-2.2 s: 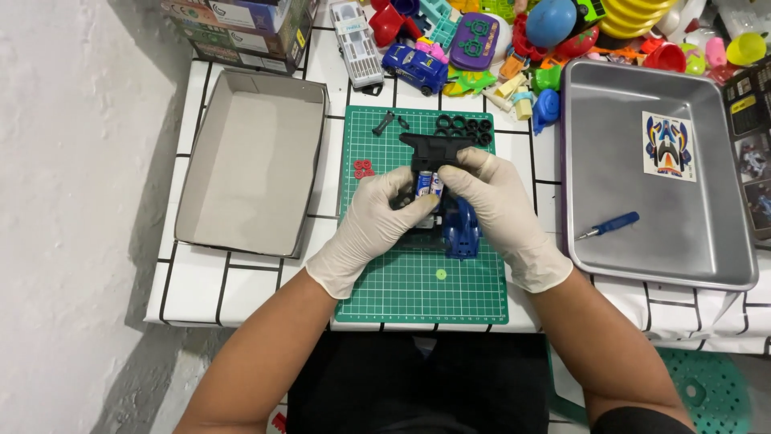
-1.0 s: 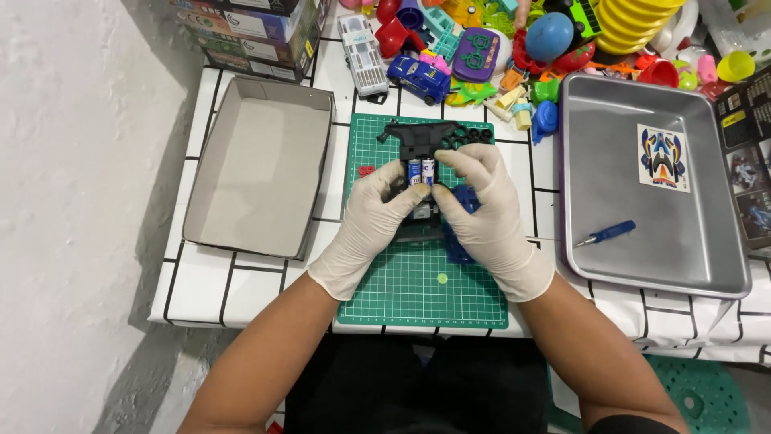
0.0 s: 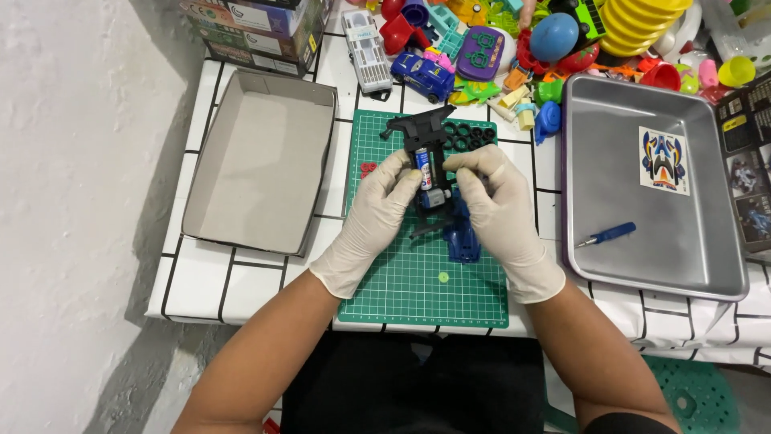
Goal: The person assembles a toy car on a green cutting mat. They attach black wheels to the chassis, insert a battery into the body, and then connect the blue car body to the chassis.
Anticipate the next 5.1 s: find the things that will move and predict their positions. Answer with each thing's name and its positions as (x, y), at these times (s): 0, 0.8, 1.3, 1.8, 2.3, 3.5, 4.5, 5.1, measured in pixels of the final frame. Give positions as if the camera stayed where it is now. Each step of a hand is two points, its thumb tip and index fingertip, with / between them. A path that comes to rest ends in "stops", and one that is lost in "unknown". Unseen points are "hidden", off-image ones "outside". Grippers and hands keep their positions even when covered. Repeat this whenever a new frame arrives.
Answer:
black toy car chassis: (429, 170) (434, 170) (428, 173) (408, 168) (377, 158) hidden (459, 124) (431, 149)
blue and white battery: (424, 169) (432, 179) (497, 164) (684, 211) (665, 236) (647, 241) stops
left hand: (422, 169)/(427, 148) (431, 177)/(436, 155) (421, 167)/(425, 150) (390, 159)/(398, 140) (358, 151)/(362, 130) (534, 268)/(598, 251) (467, 152)/(465, 112) (442, 180)/(426, 151)
right hand: (463, 169)/(449, 158) (420, 194)/(434, 183) (491, 168)/(492, 170) (669, 213)/(660, 204) (658, 247)/(654, 231) (574, 355)/(578, 267) (474, 169)/(480, 132) (494, 162)/(490, 135)

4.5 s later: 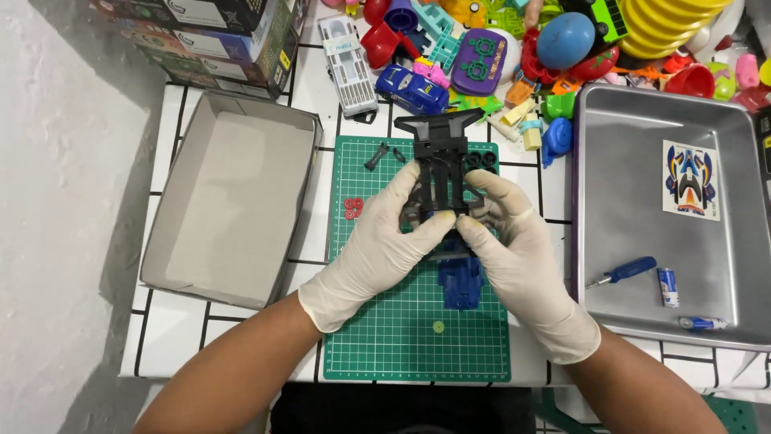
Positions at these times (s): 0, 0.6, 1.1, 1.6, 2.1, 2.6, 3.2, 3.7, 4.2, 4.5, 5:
black toy car chassis: (441, 183) (411, 201) (406, 212) (402, 227) (407, 235) (413, 254) stops
black rubber tire: (435, 177) (435, 177) (435, 177) (435, 177) (435, 177) (438, 191) (432, 167) (428, 190) (437, 200) (443, 201) (442, 206)
black wheel rim: hidden hidden (490, 185) (482, 179) (483, 183) (477, 187) (469, 188) (455, 203) stops
left hand: (451, 213)/(450, 160) (427, 231)/(410, 192) (418, 238)/(396, 214) (407, 243)/(389, 241) (405, 254)/(384, 244) (436, 206)/(438, 181) (442, 177)/(440, 149) (439, 200)/(437, 167) (446, 207)/(442, 176) (445, 205)/(449, 177) (450, 212)/(448, 184)
right hand: (462, 222)/(470, 175) (490, 196)/(485, 165) (492, 196)/(487, 182) (482, 184)/(476, 165) (487, 193)/(478, 170) (482, 198)/(474, 179) (476, 201)/(471, 180) (460, 211)/(463, 189) (458, 208)/(466, 186) (455, 208)/(464, 188) (455, 212)/(464, 192)

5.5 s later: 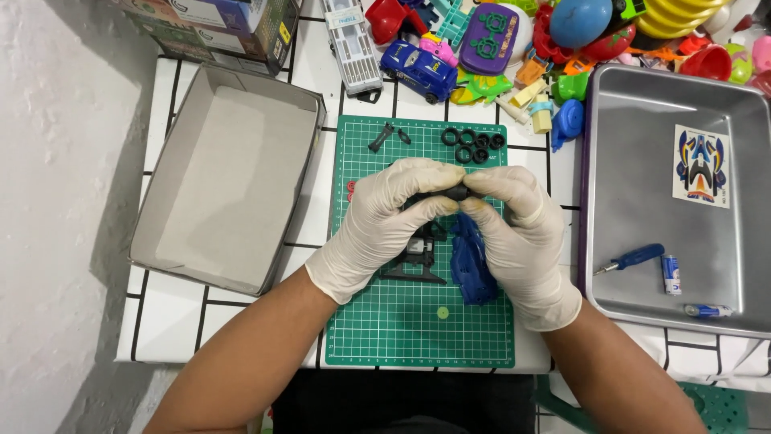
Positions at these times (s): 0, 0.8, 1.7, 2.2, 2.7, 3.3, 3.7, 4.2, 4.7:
black wheel rim: (479, 156) (479, 156) (479, 156) (479, 156) (479, 156) (479, 156) (482, 160) (488, 181) (489, 173)
left hand: (461, 200)/(456, 171) (459, 196)/(463, 155) (456, 190)/(462, 160) (453, 187)/(463, 166) (457, 185)/(453, 167) (440, 173)/(444, 159) (445, 175)/(455, 155) (457, 163)/(455, 164) (448, 166)/(450, 163)
right hand: (464, 199)/(473, 176) (467, 197)/(480, 172) (461, 198)/(476, 176) (462, 197)/(473, 180) (449, 190)/(464, 167) (472, 193)/(471, 170) (498, 190)/(483, 155) (483, 187)/(481, 173) (479, 176)/(487, 145)

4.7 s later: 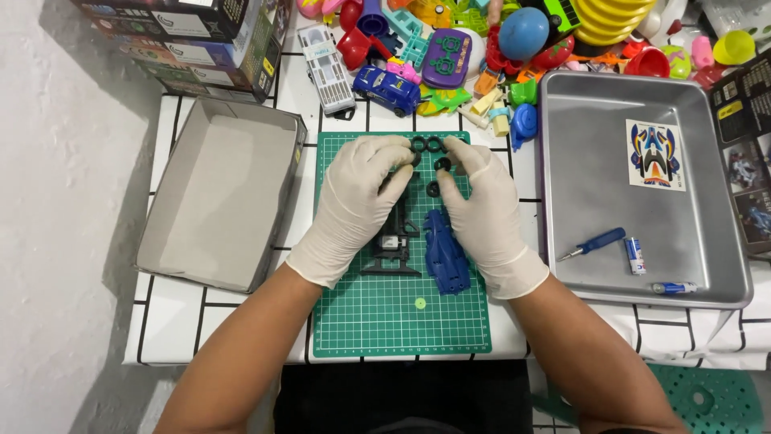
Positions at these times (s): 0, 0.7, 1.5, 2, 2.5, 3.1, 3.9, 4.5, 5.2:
black rubber tire: (413, 158) (413, 169) (418, 174) (417, 172) (422, 174) (423, 175) (423, 171) (437, 174) (439, 183)
black wheel rim: (442, 164) (418, 166) (419, 168) (420, 171) (423, 170) (421, 171) (419, 169) (435, 173) (437, 182)
left hand: (411, 163)/(411, 160) (407, 173)/(414, 147) (414, 179)/(418, 153) (412, 176)/(418, 148) (417, 182)/(417, 153) (417, 178)/(417, 154) (415, 168)/(416, 151) (385, 152)/(390, 135) (380, 154)/(391, 140)
right hand: (442, 172)/(445, 144) (427, 181)/(431, 161) (426, 179)/(429, 161) (429, 176)/(440, 143) (425, 181)/(432, 156) (424, 181)/(430, 162) (423, 179)/(432, 149) (438, 180)/(438, 160) (439, 190)/(435, 170)

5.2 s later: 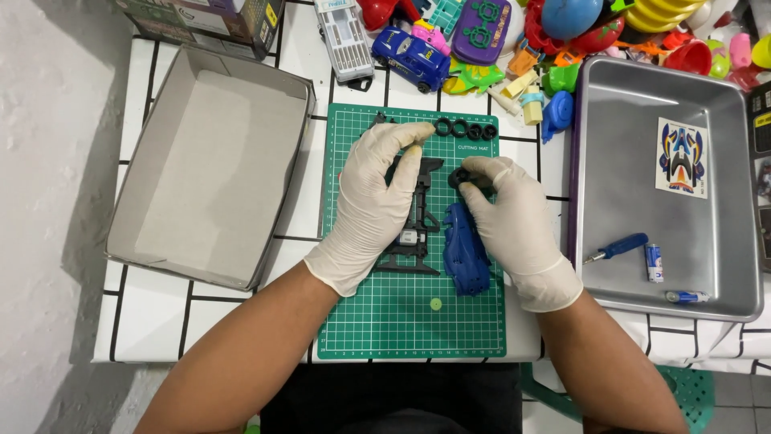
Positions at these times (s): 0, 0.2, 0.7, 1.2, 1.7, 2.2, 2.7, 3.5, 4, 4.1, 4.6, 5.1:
black rubber tire: (442, 125) (442, 125) (442, 125) (439, 129) (435, 133) (434, 150) (455, 157) (459, 161) stops
black wheel rim: (475, 131) (475, 131) (475, 131) (475, 132) (479, 164) (471, 162) stops
left hand: (416, 145)/(431, 130) (417, 147)/(433, 134) (428, 162)/(435, 140) (444, 142)/(442, 132) (434, 141)/(436, 122) (443, 155)/(442, 126) (449, 158)/(456, 131) (458, 166)/(458, 142) (464, 171)/(467, 135) (462, 169)/(465, 136) (461, 172)/(466, 140) (462, 170)/(466, 143)
right hand: (465, 185)/(464, 163) (463, 187)/(463, 164) (504, 183)/(489, 132) (490, 176)/(478, 129) (476, 171)/(476, 155) (469, 168)/(476, 134) (462, 172)/(475, 148) (459, 172)/(475, 156) (466, 171)/(482, 140) (465, 171)/(481, 143) (465, 174)/(479, 152) (464, 174)/(475, 160)

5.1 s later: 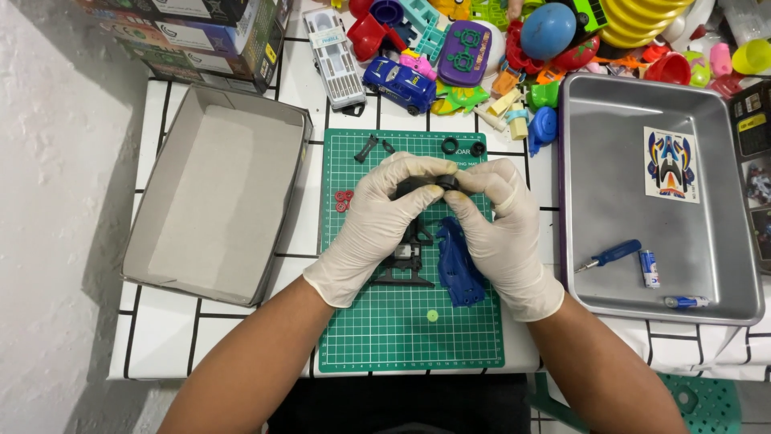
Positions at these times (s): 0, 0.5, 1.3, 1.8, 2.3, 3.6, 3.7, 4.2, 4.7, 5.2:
black rubber tire: (446, 182) (442, 176) (461, 186) (457, 189) (455, 187) hidden hidden hidden hidden hidden
black rubber tire: (449, 146) (449, 146) (449, 146) (449, 146) (449, 146) (427, 169) (434, 170) (445, 175) (447, 184) (453, 186)
black wheel rim: (478, 148) (478, 148) (478, 148) (478, 148) (477, 149) (451, 178) (451, 178) (452, 183) stops
left hand: (444, 187)/(446, 162) (443, 178)/(442, 154) (407, 155)/(412, 142) (406, 157)/(412, 145) (415, 162)/(423, 153) (432, 184)/(429, 147) (433, 179)/(436, 148) (441, 185)/(444, 154) (450, 195)/(445, 162) (448, 199)/(449, 166)
right hand: (448, 190)/(457, 177) (446, 184)/(448, 172) (466, 194)/(459, 171) (456, 197)/(449, 175) (498, 192)/(482, 149) (450, 189)/(458, 165) (449, 189)/(458, 167) (449, 191)/(462, 174) (446, 194)/(459, 176) (455, 195)/(469, 163)

